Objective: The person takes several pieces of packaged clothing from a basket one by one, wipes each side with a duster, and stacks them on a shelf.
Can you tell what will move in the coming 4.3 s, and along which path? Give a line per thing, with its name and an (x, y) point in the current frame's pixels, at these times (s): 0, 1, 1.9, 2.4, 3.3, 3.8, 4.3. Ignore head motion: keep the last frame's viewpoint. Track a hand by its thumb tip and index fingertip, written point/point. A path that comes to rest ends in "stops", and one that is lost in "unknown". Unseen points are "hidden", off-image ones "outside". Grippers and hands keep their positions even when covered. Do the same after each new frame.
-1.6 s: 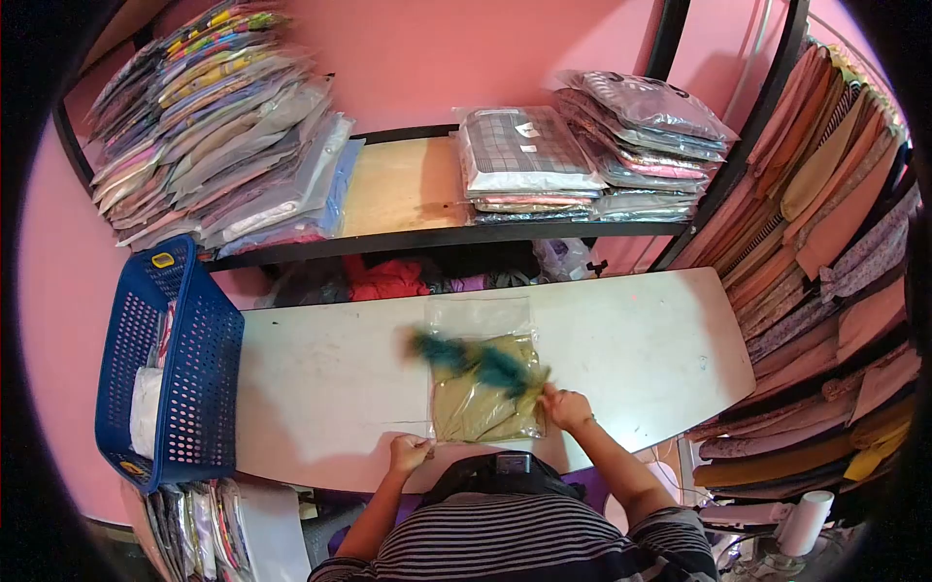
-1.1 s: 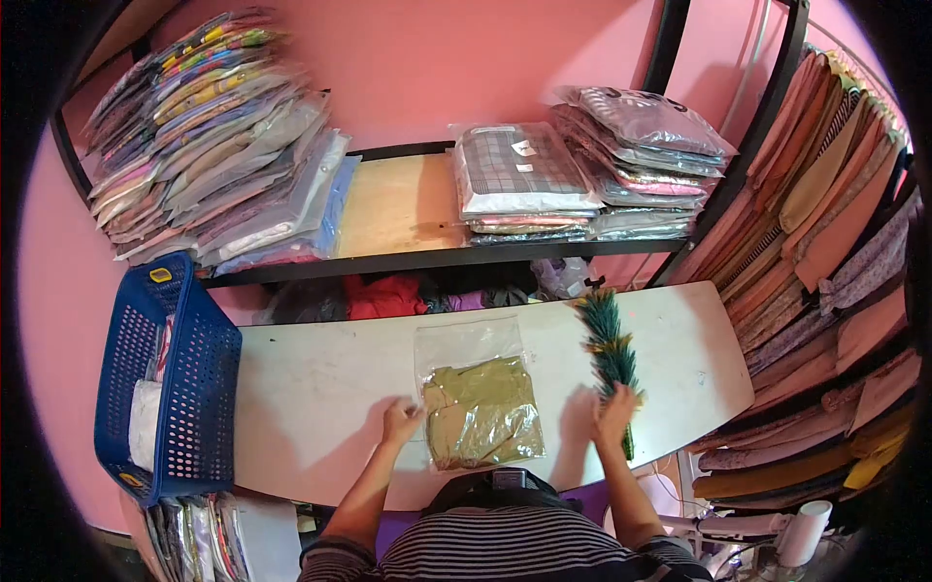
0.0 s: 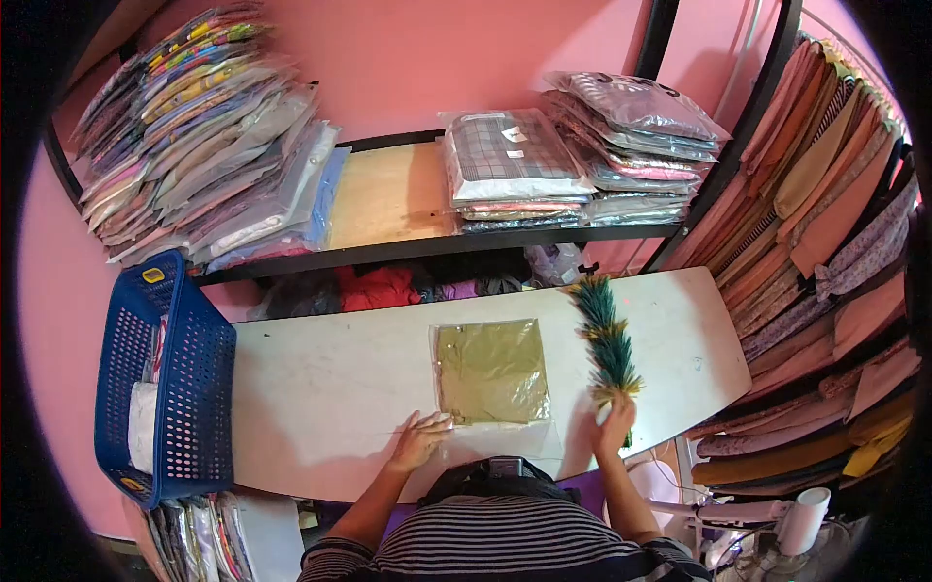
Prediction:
green feather duster: (609, 354) (616, 359) (617, 360) (486, 405) (610, 360) stops
olive garment in clear bag: (491, 374) (491, 374) (492, 370) (492, 364) (487, 367) (492, 377) (495, 399)
left hand: (441, 440)/(452, 434) (442, 439)/(450, 432) (445, 407)/(436, 413) (440, 411)/(435, 417) (450, 426)/(455, 402) (426, 367)/(429, 378) (448, 394)/(442, 390)
right hand: (592, 411)/(612, 390) (574, 442)/(584, 406) (597, 398)/(623, 387) (546, 442)/(555, 433) (540, 409)/(535, 389) (557, 359)/(555, 363) (609, 394)/(637, 385)

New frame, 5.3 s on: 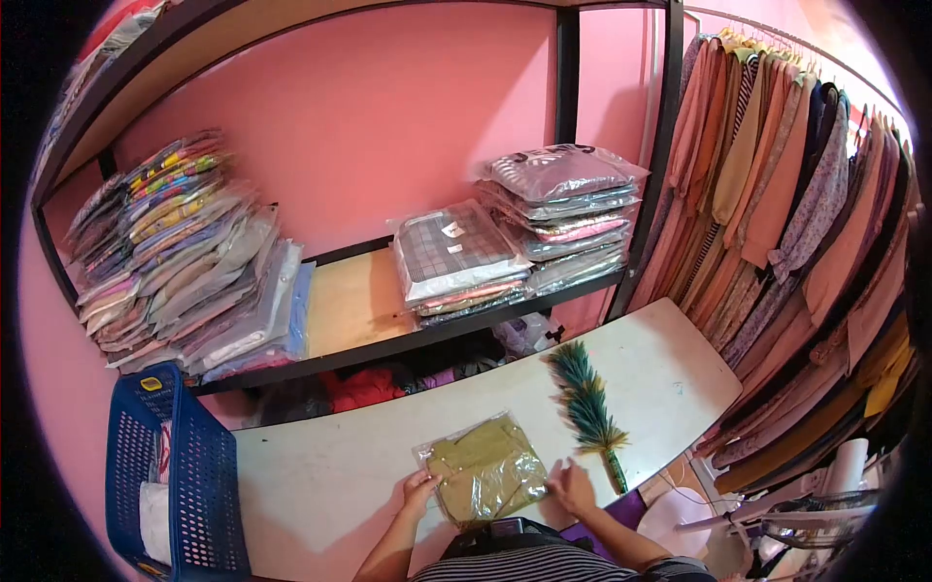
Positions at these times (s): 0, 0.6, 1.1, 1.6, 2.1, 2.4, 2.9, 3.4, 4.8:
olive garment in clear bag: (484, 469) (475, 410) (450, 246) stops
white garment in clear bag: (154, 519) (154, 519) (154, 519) (154, 519) (154, 519) (154, 519) (154, 519) (167, 520) (115, 449)
left hand: (440, 476)/(433, 470) (435, 413)/(432, 407) (406, 237)/(397, 234) (412, 243)/(394, 241) (401, 444)/(393, 436) (358, 511)/(353, 503) (144, 490)/(143, 487) (208, 520)/(196, 516) (106, 494)/(94, 482)
right hand: (552, 482)/(570, 459) (540, 420)/(542, 417) (508, 247)/(516, 231) (507, 255)/(512, 242) (535, 432)/(539, 407) (506, 488)/(499, 470) (464, 503)/(461, 476) (456, 506)/(458, 480) (462, 499)/(463, 474)

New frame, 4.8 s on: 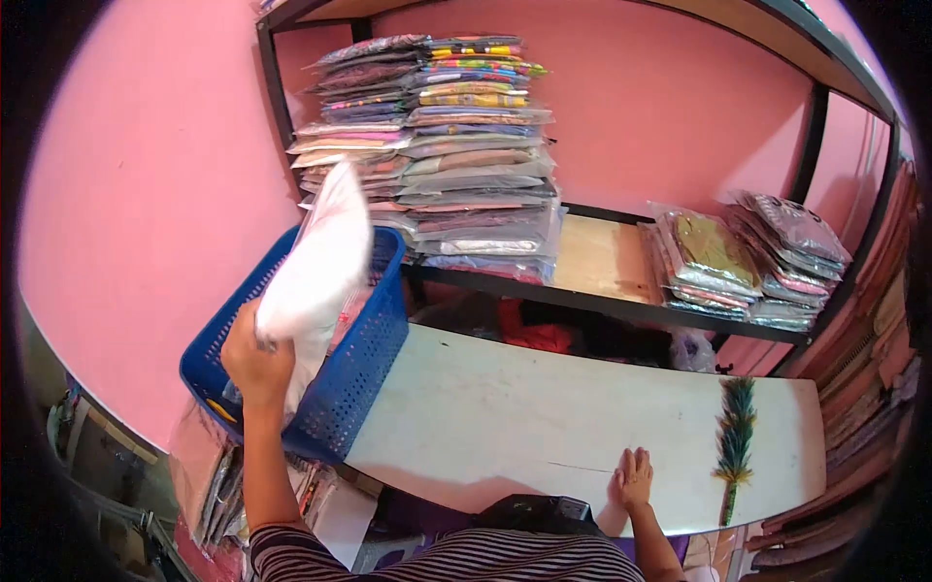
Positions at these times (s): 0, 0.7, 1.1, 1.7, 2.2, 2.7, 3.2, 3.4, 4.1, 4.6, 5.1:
green feather duster: (735, 444) (735, 444) (731, 446) (648, 418) (577, 450) (605, 472) (714, 453) (713, 453) (651, 408) (642, 450) (734, 459)
white garment in clear bag: (317, 279) (623, 423) (607, 439) (602, 439) (604, 438) (607, 437) (634, 432) (659, 401) (633, 447) (632, 447) (641, 448)
left hand: (278, 322)/(267, 301) (576, 471)/(600, 450) (539, 474)/(528, 465) (525, 484)/(518, 487) (522, 492)/(513, 493) (523, 493)/(514, 494) (600, 443)/(592, 423) (651, 427)/(643, 390) (558, 494)/(554, 493) (550, 500)/(549, 495) (603, 455)/(593, 441)
right hand: (618, 471)/(632, 449) (653, 425)/(642, 419) (715, 490)/(731, 488) (656, 473)/(665, 477) (614, 495)/(625, 498) (646, 513)/(655, 511) (712, 492)/(700, 507) (713, 492)/(700, 507) (685, 451)/(688, 455) (681, 501)/(683, 501) (732, 499)/(721, 513)

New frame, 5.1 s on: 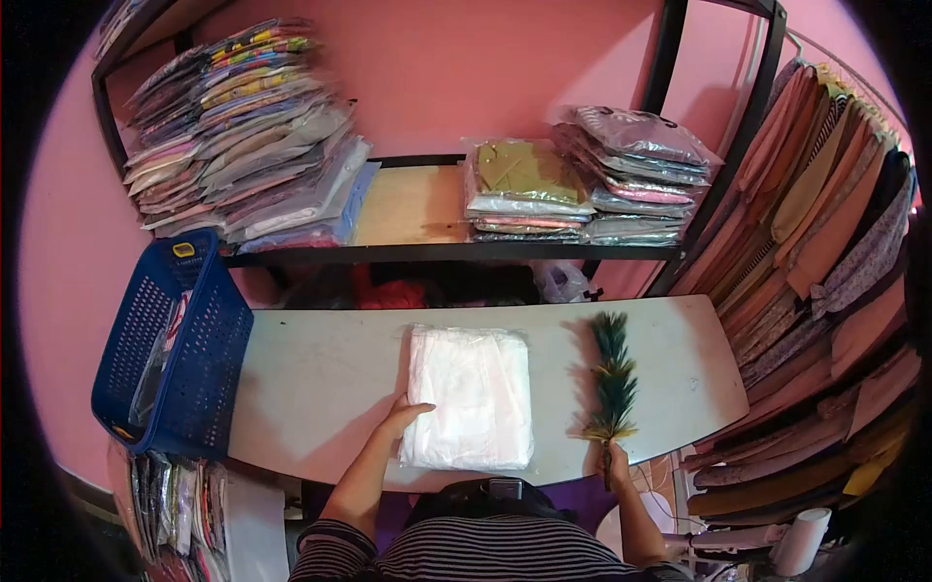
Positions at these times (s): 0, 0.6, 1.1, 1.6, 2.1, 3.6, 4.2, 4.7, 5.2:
green feather duster: (612, 393) (614, 390) (502, 344) (580, 384) (600, 378) stops
white garment in clear bag: (467, 397) (465, 383) (462, 384) (465, 383) (464, 381) (408, 204) (404, 200) stops
left hand: (434, 408)/(427, 395) (509, 424)/(501, 389) (399, 441)/(399, 441) (400, 439)/(399, 439) (425, 413)/(411, 402) (371, 227)/(368, 213) (380, 246)/(358, 228) (309, 370)/(311, 354) (160, 386)/(152, 385)
right hand: (614, 439)/(605, 455) (616, 435)/(604, 452) (525, 395)/(539, 398) (591, 431)/(602, 435) (500, 424)/(519, 407) (433, 225)/(447, 204) (418, 246)/(440, 224) (451, 405)/(463, 376) (444, 412)/(459, 389)

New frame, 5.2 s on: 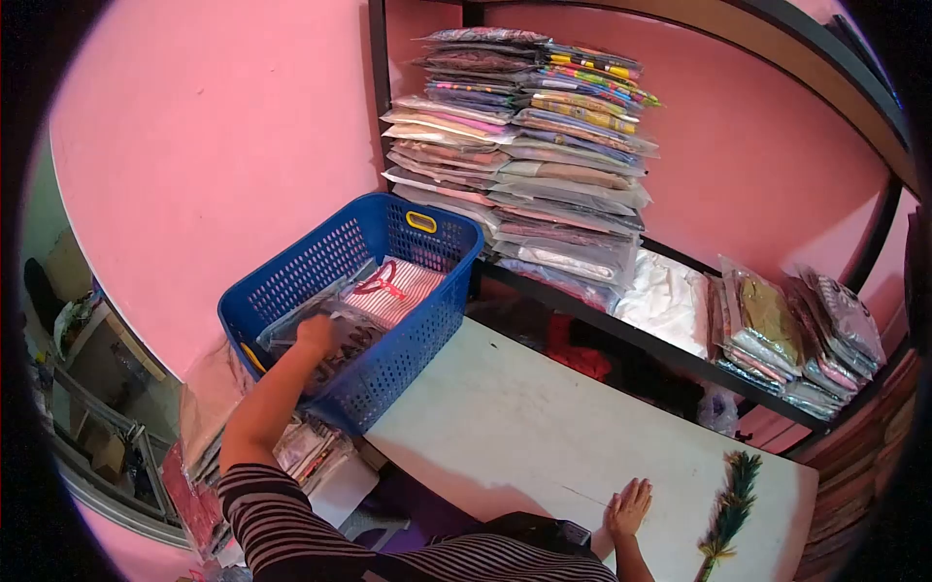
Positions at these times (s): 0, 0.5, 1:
left hand: (340, 345)/(327, 337) (386, 317)/(382, 307) (397, 314)/(396, 312)

